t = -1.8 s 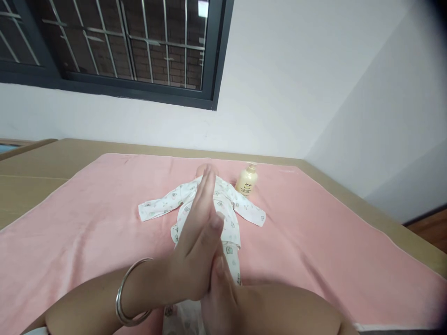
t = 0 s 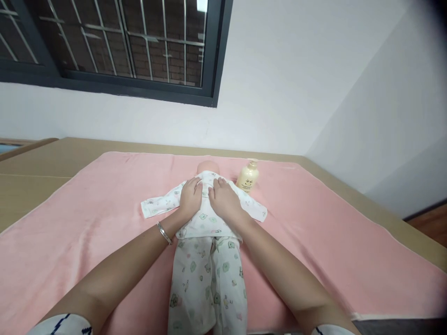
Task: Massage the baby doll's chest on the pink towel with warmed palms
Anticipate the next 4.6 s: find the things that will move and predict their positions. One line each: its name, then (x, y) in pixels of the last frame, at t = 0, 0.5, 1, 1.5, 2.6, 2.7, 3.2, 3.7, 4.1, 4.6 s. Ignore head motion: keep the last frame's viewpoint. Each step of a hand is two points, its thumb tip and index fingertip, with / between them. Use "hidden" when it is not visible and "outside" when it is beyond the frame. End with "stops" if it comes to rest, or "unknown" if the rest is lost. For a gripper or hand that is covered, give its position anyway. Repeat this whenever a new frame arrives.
left hand: (201, 181)/(205, 179) (201, 182)/(205, 178) (204, 186)/(206, 182) (205, 182)/(204, 183) (203, 184)/(202, 181) (204, 184)/(205, 182) (205, 185)/(207, 184) (208, 186)/(208, 183) (207, 185)/(212, 184) (207, 185)/(208, 181)
right hand: (211, 187)/(214, 179) (212, 184)/(216, 177) (210, 183)/(211, 180) (207, 185)/(208, 187) (209, 184)/(211, 184) (210, 184)/(210, 181) (211, 191)/(209, 188) (212, 190)/(209, 187) (212, 189)/(210, 186) (212, 185)/(213, 177)

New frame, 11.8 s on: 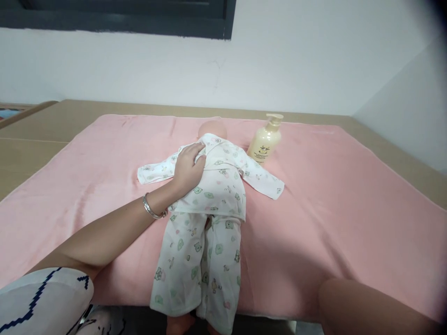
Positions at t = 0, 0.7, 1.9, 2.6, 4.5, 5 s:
left hand: (204, 155)/(210, 145) (206, 156)/(211, 146) (245, 102)/(263, 114) (169, 87)/(212, 99) unknown

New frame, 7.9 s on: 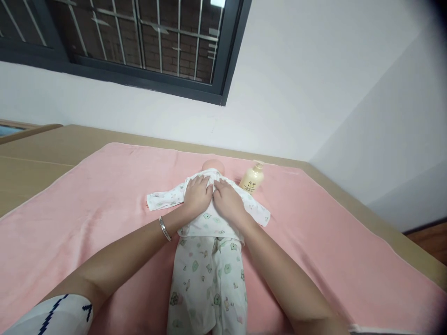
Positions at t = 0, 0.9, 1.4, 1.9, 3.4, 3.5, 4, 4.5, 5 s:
left hand: (210, 185)/(210, 178) (215, 190)/(218, 181) (215, 192)/(218, 182) (209, 186)/(211, 177) (205, 182)/(207, 180) (210, 188)/(210, 179) (204, 181)/(207, 179) (213, 190)/(214, 179) (209, 186)/(210, 176)
right hand: (216, 189)/(213, 180) (221, 182)/(219, 180) (222, 183)/(218, 181) (217, 187)/(212, 180) (209, 192)/(208, 180) (215, 186)/(213, 178) (208, 189)/(206, 181) (215, 184)/(214, 178) (211, 186)/(212, 178)

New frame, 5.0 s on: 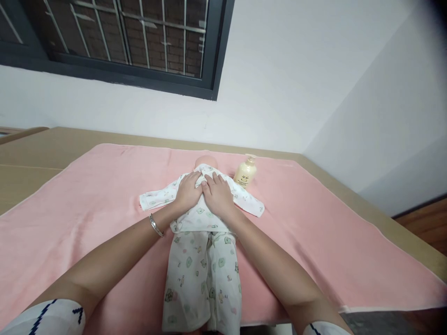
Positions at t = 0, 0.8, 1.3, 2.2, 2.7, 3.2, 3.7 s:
baby doll in white printed pajamas: (204, 223) (205, 224) (205, 223) (204, 223) (206, 223) (213, 222) (213, 222)
left hand: (201, 182)/(203, 172) (200, 180)/(201, 174) (200, 180)/(201, 174) (197, 178)/(201, 174) (204, 174)/(209, 171) (222, 148)/(233, 156) (226, 145)/(239, 153)
right hand: (204, 181)/(205, 174) (205, 187)/(205, 172) (209, 184)/(204, 172) (205, 181)/(203, 172) (233, 164)/(228, 152) (255, 168)/(251, 151) (249, 168)/(248, 155)

